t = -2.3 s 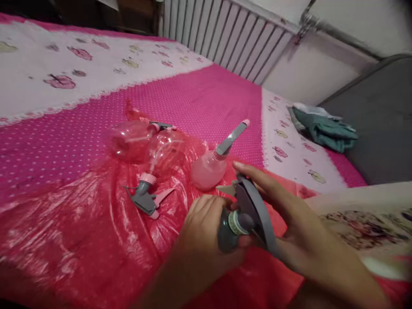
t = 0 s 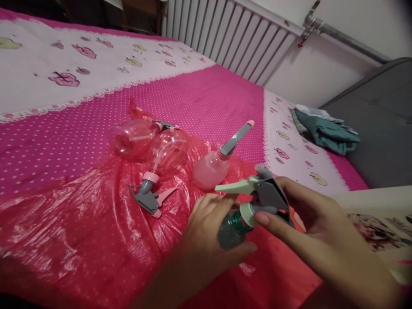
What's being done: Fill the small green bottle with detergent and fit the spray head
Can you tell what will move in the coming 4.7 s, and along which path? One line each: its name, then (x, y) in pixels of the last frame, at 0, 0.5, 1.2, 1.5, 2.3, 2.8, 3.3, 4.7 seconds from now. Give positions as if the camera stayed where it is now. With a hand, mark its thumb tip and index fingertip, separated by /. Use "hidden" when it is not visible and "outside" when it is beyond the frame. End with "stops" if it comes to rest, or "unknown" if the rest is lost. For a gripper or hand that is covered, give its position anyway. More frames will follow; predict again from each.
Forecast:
grey spray head with green trigger: (264, 196) (258, 203) (262, 210) (257, 211) (271, 217) (265, 221) (273, 220) (274, 239)
left hand: (258, 245)/(247, 203) (258, 243)/(258, 215) (259, 238)/(250, 216) (247, 228)/(255, 219) (257, 235)/(266, 212) (246, 228)/(255, 209) (256, 240)/(254, 204) (259, 233)/(254, 235)
right hand: (252, 209)/(255, 205) (247, 213)/(252, 214) (244, 219)/(251, 215) (244, 217)/(258, 223) (274, 213)/(249, 195) (265, 212)/(263, 204) (266, 217)/(261, 208) (311, 224)/(278, 200)

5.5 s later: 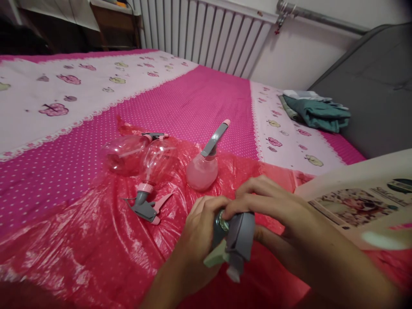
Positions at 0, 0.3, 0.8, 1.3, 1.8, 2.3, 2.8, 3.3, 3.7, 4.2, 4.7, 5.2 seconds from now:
small green bottle: (218, 228) (217, 240) (218, 237) (222, 220) (222, 234) (223, 236) (225, 236) (224, 236) (221, 237) stops
grey spray head with green trigger: (238, 239) (228, 223) (225, 214) (234, 226) (237, 213) (240, 219) (243, 207) (242, 213) (229, 216) (244, 217) (252, 216) (260, 236)
left hand: (238, 233)/(234, 209) (242, 229)/(244, 215) (236, 228)/(239, 232) (245, 226)/(241, 216) (241, 228)/(243, 214) (243, 227)/(242, 215) (241, 226)/(237, 220) (246, 230)/(246, 225) (248, 229)/(247, 214) (245, 234)/(241, 219) (243, 231)/(239, 212) (250, 235)/(243, 225)
right hand: (240, 215)/(224, 219) (233, 222)/(226, 217) (226, 218)/(230, 220) (243, 214)/(236, 215) (247, 215)/(247, 223) (251, 220)/(245, 226) (242, 213)/(253, 222) (255, 222)/(236, 195) (230, 207)/(214, 233) (244, 212)/(231, 199) (239, 211)/(245, 205) (274, 221)/(236, 204)

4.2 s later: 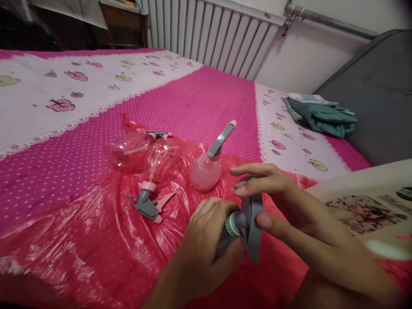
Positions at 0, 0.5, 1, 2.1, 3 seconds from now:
small green bottle: (225, 238) (226, 237) (225, 241) (223, 229) (222, 241)
grey spray head with green trigger: (251, 220) (259, 218) (268, 240) (243, 233) (242, 214)
left hand: (250, 237)/(245, 221) (247, 233)/(243, 214) (255, 238)/(247, 227) (246, 233)/(245, 212) (251, 233)/(250, 215)
right hand: (251, 214)/(238, 200) (245, 213)/(252, 207) (283, 225)/(243, 206) (239, 219)/(228, 216) (268, 208)/(216, 243)

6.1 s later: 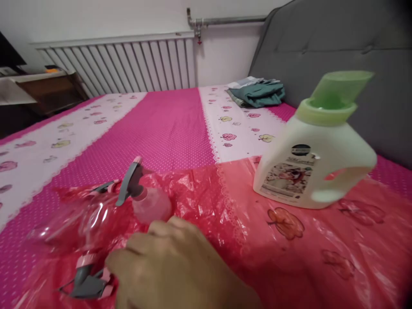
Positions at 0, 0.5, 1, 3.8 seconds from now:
grey spray head with green trigger: hidden hidden (201, 239) (184, 241)
right hand: (129, 261)/(138, 238) (143, 240)/(157, 236) (202, 244)/(175, 228) (178, 243)/(171, 234)

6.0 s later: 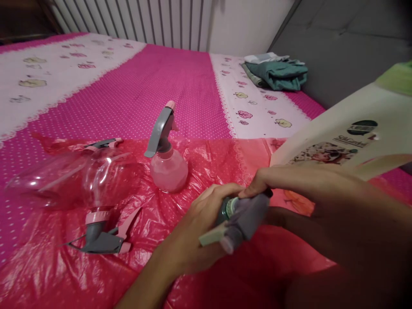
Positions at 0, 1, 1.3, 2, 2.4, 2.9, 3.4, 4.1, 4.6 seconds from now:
small green bottle: (223, 211) (225, 225) (222, 229) (221, 223) (221, 225) (222, 222) (221, 226) (222, 224) (223, 222)
grey spray head with green trigger: (245, 219) (226, 201) (233, 200) (245, 196) (238, 200) (247, 197) (246, 205) (251, 205) (246, 198)
left hand: (244, 231)/(244, 192) (243, 225)/(250, 222) (238, 227)/(246, 229) (249, 223)/(241, 224) (252, 226)/(243, 219) (254, 224)/(249, 211) (249, 224)/(241, 223) (256, 229)/(247, 200) (257, 228)/(248, 209)
right hand: (255, 204)/(254, 207) (234, 202)/(210, 158) unknown

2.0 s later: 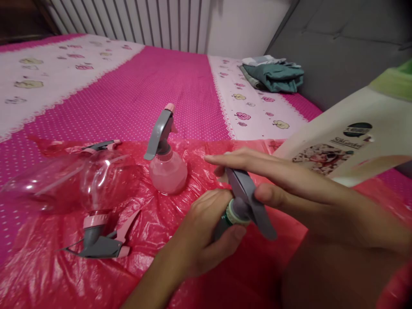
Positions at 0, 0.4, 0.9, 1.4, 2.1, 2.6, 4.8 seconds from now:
grey spray head with green trigger: (246, 199) (238, 202) (247, 200) (246, 207) (251, 207) (246, 200) (236, 238)
left hand: (250, 225)/(241, 226) (253, 229)/(243, 221) (254, 226)/(249, 213) (250, 226)/(241, 225) (257, 231)/(247, 202) (257, 230)/(248, 211) unknown
right hand: (243, 192)/(205, 161) (240, 204)/(229, 190) (255, 205)/(250, 211) (248, 210)/(241, 208) (256, 205)/(239, 205) (244, 197)/(236, 201) (244, 204)/(231, 221)

